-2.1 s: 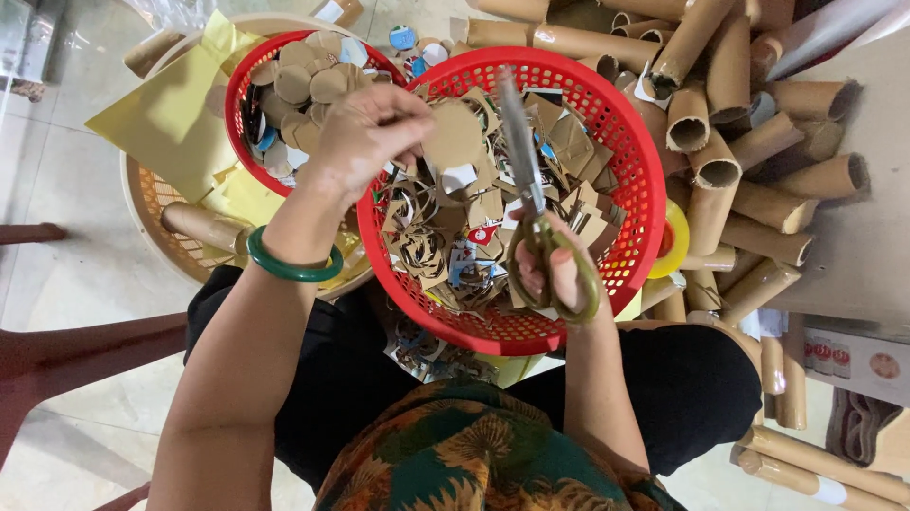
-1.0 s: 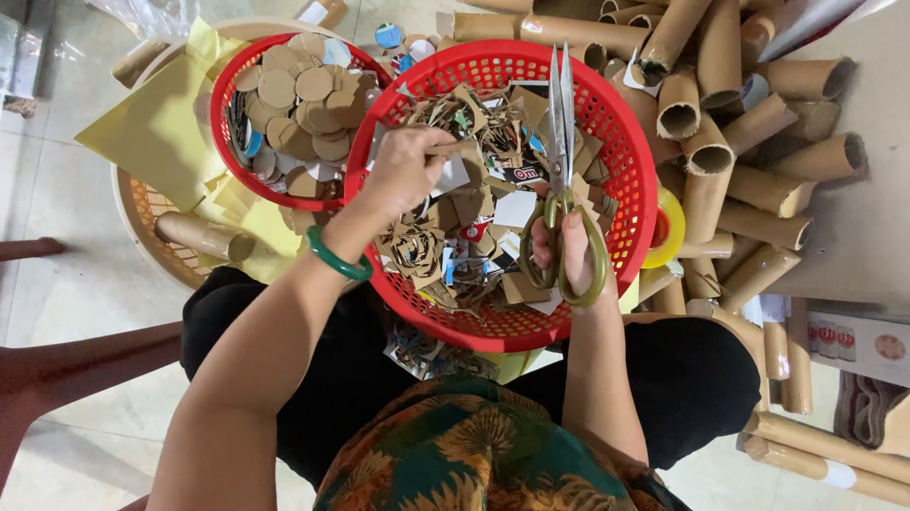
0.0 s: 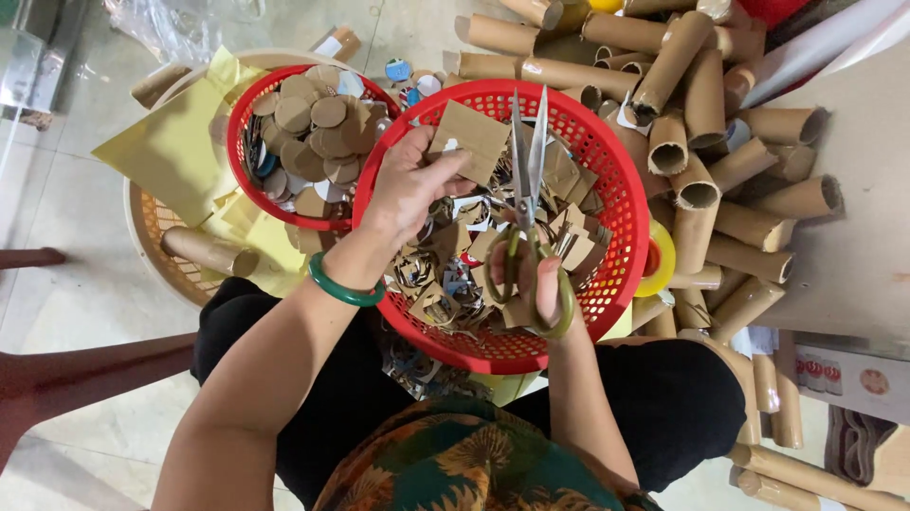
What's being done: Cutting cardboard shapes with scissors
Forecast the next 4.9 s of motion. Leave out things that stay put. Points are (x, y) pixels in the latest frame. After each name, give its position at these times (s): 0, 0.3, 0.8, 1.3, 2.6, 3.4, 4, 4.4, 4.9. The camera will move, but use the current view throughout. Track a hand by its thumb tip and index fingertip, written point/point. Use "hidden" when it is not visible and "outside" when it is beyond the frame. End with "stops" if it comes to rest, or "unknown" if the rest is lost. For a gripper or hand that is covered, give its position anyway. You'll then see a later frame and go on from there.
scissors with olive-gold handles: (526, 221) (512, 222) (516, 222) (513, 228) (502, 226) stops
brown cardboard piece with white patch: (468, 142) (473, 156) (473, 161) (459, 157) (458, 169) (453, 162) (465, 161) (457, 167) (453, 163)
left hand: (460, 157)/(463, 142) (472, 171)/(467, 148) (469, 173)/(468, 145) (453, 163)/(450, 111) (453, 153)/(446, 138) (450, 129)/(443, 132) (473, 171)/(473, 143) (464, 172)/(468, 145) (454, 170)/(454, 164)
right hand: (556, 260)/(501, 213) (533, 267)/(495, 209) (537, 270)/(494, 224) (534, 267)/(493, 233) (539, 283)/(482, 233) (526, 283)/(478, 235) (548, 271)/(483, 225) (549, 281)/(483, 229) (541, 280)/(484, 237)

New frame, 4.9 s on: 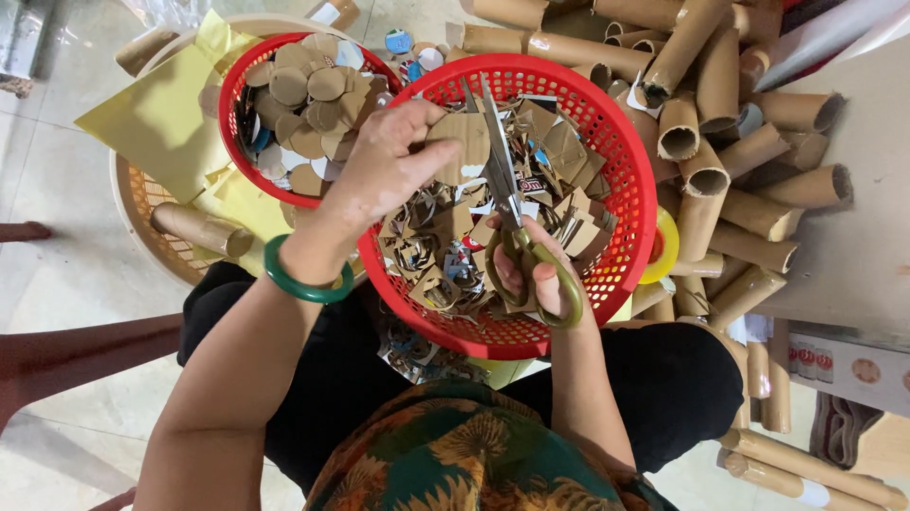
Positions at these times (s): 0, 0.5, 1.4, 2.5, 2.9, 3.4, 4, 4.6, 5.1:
scissors with olive-gold handles: (509, 210) (508, 212) (506, 218) (517, 217) (516, 215) (544, 200) (559, 186) (559, 191) (532, 203)
brown cardboard piece with white patch: (458, 148) (462, 156) (450, 167) (463, 168) (469, 175) (474, 156) (288, 75) stops
plain brown cardboard piece: hidden hidden hidden hidden hidden hidden hidden (462, 173) (475, 144)
left hand: (459, 155)/(459, 149) (474, 167)/(477, 148) (456, 180)/(461, 162) (450, 161)/(451, 164) (456, 167)/(460, 164) (452, 163)/(455, 153) (461, 185)/(459, 170) (457, 176)/(457, 156) (476, 143)/(464, 116)
right hand: (550, 273)/(489, 226) (556, 275)/(486, 218) (557, 278)/(488, 236) (554, 272)/(498, 227) (557, 272)/(496, 225) (584, 233)/(517, 207) (580, 208)/(534, 199) (570, 212)/(535, 200) (560, 236)/(512, 201)

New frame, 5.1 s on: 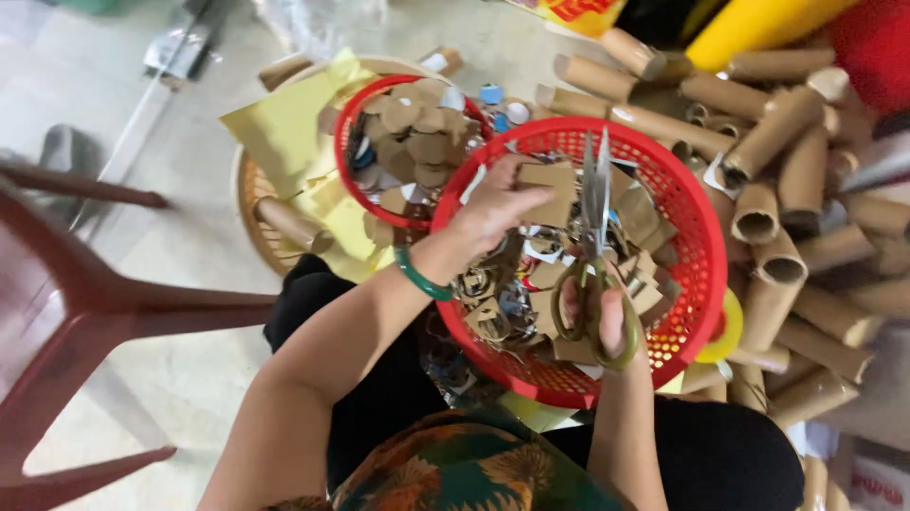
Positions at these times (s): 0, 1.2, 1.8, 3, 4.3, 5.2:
scissors with olive-gold handles: (593, 255) (574, 252) (573, 247) (572, 248) stops
plain brown cardboard piece: (546, 194) (539, 194) (536, 195) (533, 192) (528, 190) (531, 200)
left hand: (548, 193)/(540, 168) (548, 198)/(557, 176) (534, 205)/(542, 178) (540, 198)/(539, 163) (536, 196)/(532, 167) (542, 212)/(552, 190)
right hand: (618, 289)/(571, 250) (592, 301)/(554, 258) (611, 306)/(549, 243) (602, 301)/(548, 252) (598, 310)/(547, 251) (609, 320)/(545, 249)

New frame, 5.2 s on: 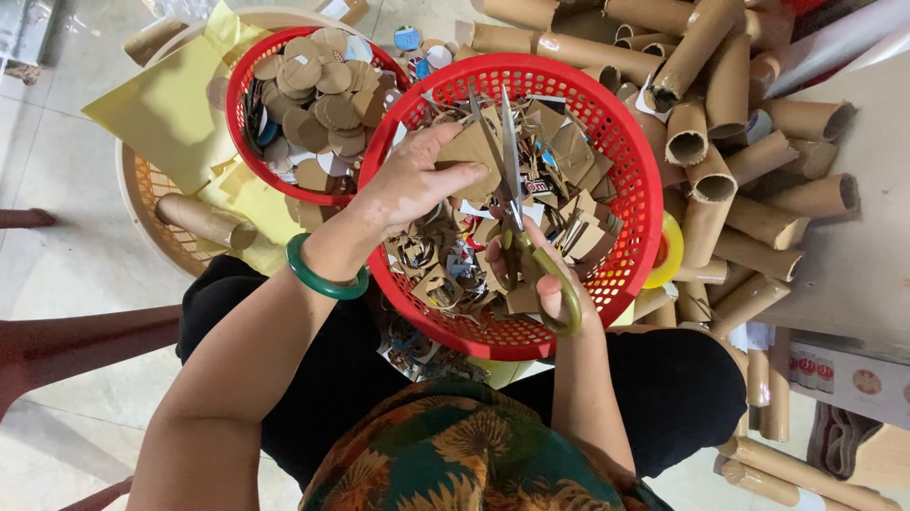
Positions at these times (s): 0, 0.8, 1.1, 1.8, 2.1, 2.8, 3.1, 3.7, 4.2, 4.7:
scissors with olive-gold handles: (513, 216) (517, 215) (515, 213) (519, 214) (512, 215) (519, 212) (520, 216) (526, 210) (577, 191) (586, 196)
plain brown cardboard piece: (469, 160) (474, 164) (466, 161) (463, 155) (466, 166) (479, 168) (466, 159) (451, 148) (398, 131) (347, 113)
left hand: (483, 172)/(491, 146) (474, 168)/(482, 149) (463, 162)/(471, 146) (456, 137)/(458, 127) (461, 149)/(463, 139) (469, 167)/(474, 157) (453, 148)/(452, 135) (440, 131)/(435, 122) (349, 89)/(341, 72) (500, 254)/(526, 255)
right hand: (561, 287)/(493, 212) (563, 277)/(497, 223) (561, 280)/(495, 222) (570, 275)/(496, 226) (562, 282)/(492, 217) (566, 272)/(500, 213) (564, 277)/(501, 227) (558, 259)/(505, 227) (604, 219)/(552, 201) (602, 225)/(564, 203)

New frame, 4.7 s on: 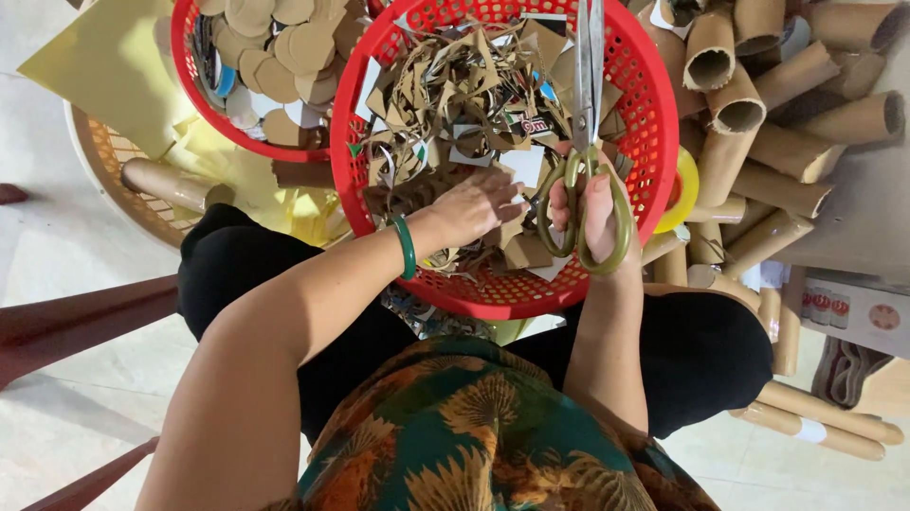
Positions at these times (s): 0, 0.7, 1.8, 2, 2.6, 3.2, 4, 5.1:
scissors with olive-gold handles: (587, 139) (552, 146) (515, 152) (523, 151) (515, 164) (506, 168) (502, 166) (502, 160)
creased brown cardboard piece: (509, 216) (477, 60) (465, 75) (475, 97) (454, 101) (432, 95) (439, 101) (449, 107)
left hand: (493, 207)/(521, 207) (462, 55)/(460, 45) (459, 75)/(468, 52) (475, 98)/(482, 78) (459, 94)/(468, 73) (439, 77)/(435, 50) (456, 96)/(441, 74) (467, 114)/(472, 88)
right hand: (605, 173)/(562, 148) (592, 198)/(523, 144) (535, 226)/(497, 154) (550, 238)/(502, 145) (550, 246)/(501, 169) (542, 239)/(488, 184) (541, 238)/(480, 182) (541, 241)/(486, 164)

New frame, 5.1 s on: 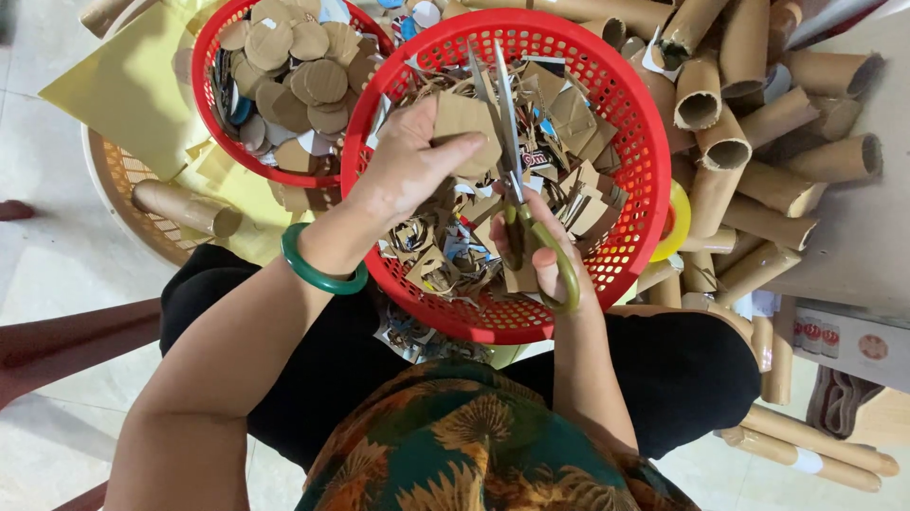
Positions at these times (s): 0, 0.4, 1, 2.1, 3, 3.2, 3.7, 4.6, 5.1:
scissors with olive-gold handles: (513, 185) (512, 185) (517, 185) (508, 192) (508, 193) (504, 193) (504, 194) (590, 156) (595, 169)
creased brown cardboard piece: (464, 135) (459, 124) (471, 135) (463, 153) (456, 152) (453, 152) (448, 153) hidden hidden
left hand: (480, 141)/(485, 118) (477, 138)/(482, 104) (483, 147)/(488, 135) (468, 162)/(474, 154) (460, 156)/(473, 137) (456, 156)/(470, 136) (450, 151)/(452, 139) (379, 90)/(363, 60) (490, 233)/(508, 223)
right hand: (552, 259)/(497, 188) (547, 256)/(491, 199) (567, 256)/(493, 194) (561, 268)/(487, 199) (564, 261)/(487, 209) (553, 258)/(487, 212) (548, 256)/(487, 214) (603, 185)/(563, 171) (599, 192)/(572, 177)

